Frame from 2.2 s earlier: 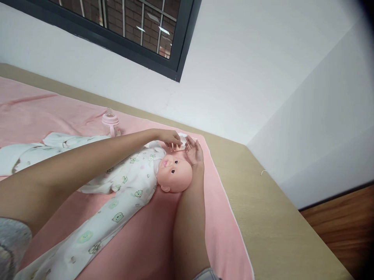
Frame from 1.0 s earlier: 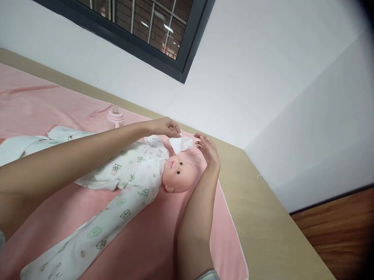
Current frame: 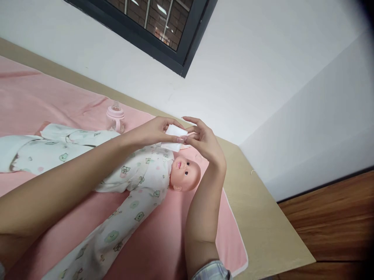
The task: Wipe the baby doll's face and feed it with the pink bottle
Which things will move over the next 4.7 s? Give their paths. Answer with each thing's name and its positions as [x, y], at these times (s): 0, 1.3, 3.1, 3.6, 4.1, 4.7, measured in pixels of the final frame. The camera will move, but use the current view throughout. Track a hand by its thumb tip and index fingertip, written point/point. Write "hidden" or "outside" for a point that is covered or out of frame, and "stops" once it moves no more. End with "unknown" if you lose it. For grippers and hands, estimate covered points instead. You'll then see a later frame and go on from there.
white folded wipe: [174, 138] [168, 167] [176, 156] [176, 163] [177, 161] [170, 164]
left hand: [184, 140]/[183, 131] [175, 167]/[175, 169] [180, 156]/[180, 157] [180, 162]/[180, 165] [182, 159]/[184, 159] [176, 166]/[179, 166]
right hand: [184, 137]/[184, 118] [185, 151]/[182, 146] stops

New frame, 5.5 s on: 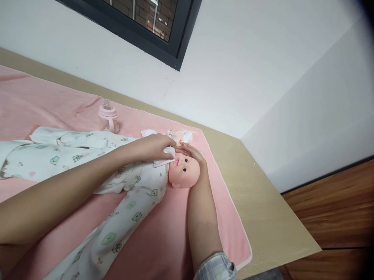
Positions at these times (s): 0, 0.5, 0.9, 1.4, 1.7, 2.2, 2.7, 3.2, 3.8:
white folded wipe: [167, 156] [170, 153] [172, 147] [170, 148] [172, 154] [172, 155] [171, 147] [165, 134] [172, 133]
left hand: [172, 156]/[170, 156] [176, 154]/[174, 155] [182, 146]/[181, 147] [182, 151]/[181, 146] [180, 157]/[182, 156] [179, 158]/[181, 160] [178, 148]/[176, 139] [167, 138]/[161, 134] [149, 111]/[143, 101]

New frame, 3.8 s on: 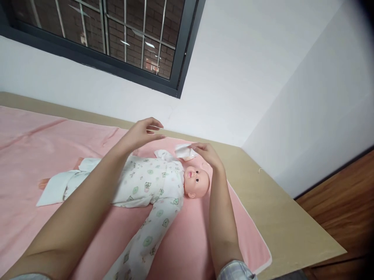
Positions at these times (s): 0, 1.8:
left hand: [168, 137]/[161, 130] [143, 135]/[138, 121]

